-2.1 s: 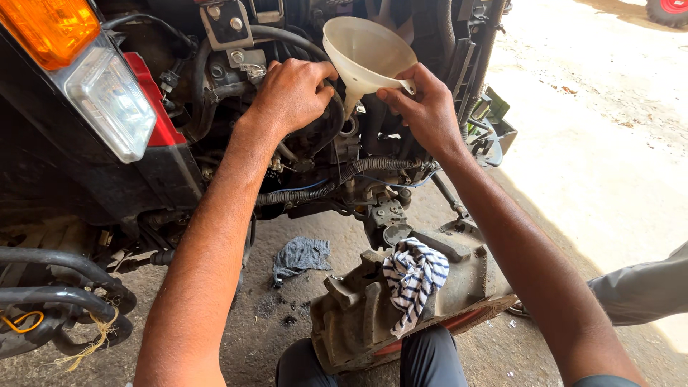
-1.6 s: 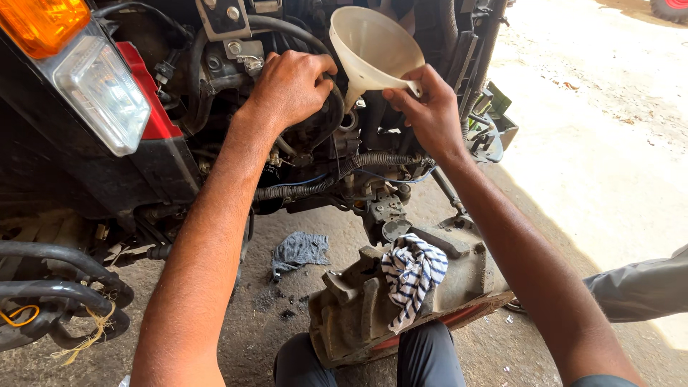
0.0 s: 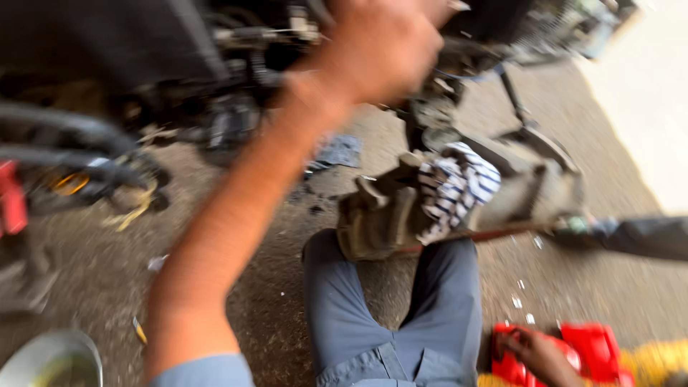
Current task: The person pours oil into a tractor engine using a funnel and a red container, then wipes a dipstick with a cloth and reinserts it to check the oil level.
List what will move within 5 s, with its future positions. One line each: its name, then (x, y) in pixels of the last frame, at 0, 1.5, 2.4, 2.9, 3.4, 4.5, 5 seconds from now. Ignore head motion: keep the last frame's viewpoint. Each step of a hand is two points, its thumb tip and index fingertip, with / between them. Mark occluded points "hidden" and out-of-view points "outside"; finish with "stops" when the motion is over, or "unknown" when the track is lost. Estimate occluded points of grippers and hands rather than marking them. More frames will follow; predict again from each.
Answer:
blue and white striped cloth: (457, 188) (352, 191) (397, 234) (392, 252) (384, 252) (387, 188) (452, 146)
metal dipstick with yellow handle: hidden outside (376, 223) (377, 225) (373, 226) (360, 229) (346, 231)
left hand: (395, 40)/(390, 35) outside (310, 289)/(313, 281) (372, 263)/(374, 270) (365, 264)/(369, 275) (338, 261)/(338, 263) (317, 270)/(319, 271)
right hand: (492, 343)/(493, 335) (385, 178)/(383, 142) (403, 180)/(388, 197) (381, 204)/(375, 222) (377, 208)/(370, 222) (411, 167)/(415, 144) (486, 129)/(500, 106)

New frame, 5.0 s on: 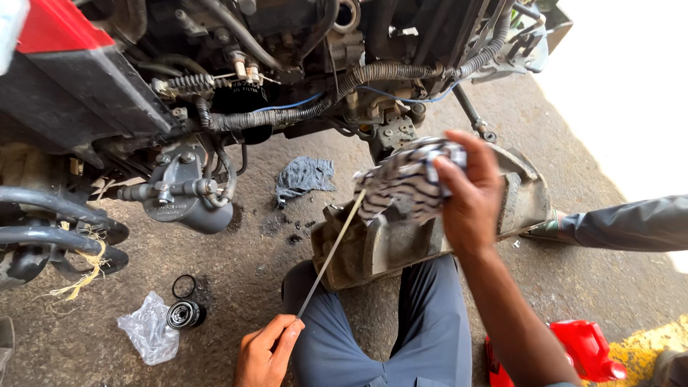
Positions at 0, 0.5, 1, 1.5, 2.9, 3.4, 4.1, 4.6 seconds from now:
blue and white striped cloth: (409, 181) (427, 202) (418, 207) stops
metal dipstick with yellow handle: (320, 275) (303, 263) (264, 262) hidden hidden hidden (160, 177) hidden
left hand: (295, 324)/(297, 323) (299, 313)/(309, 316) (303, 282)/(323, 278) (72, 251)/(97, 244) (242, 163)/(236, 155) (241, 161)/(236, 150) (247, 165)/(241, 143) (247, 166)/(237, 145)
right hand: (439, 161)/(449, 135) (432, 191)/(440, 156) (376, 344)/(359, 276) (494, 252)/(474, 218) (136, 146)/(161, 144) (121, 159)/(138, 150) (124, 178)/(148, 168) (121, 148)/(171, 142)

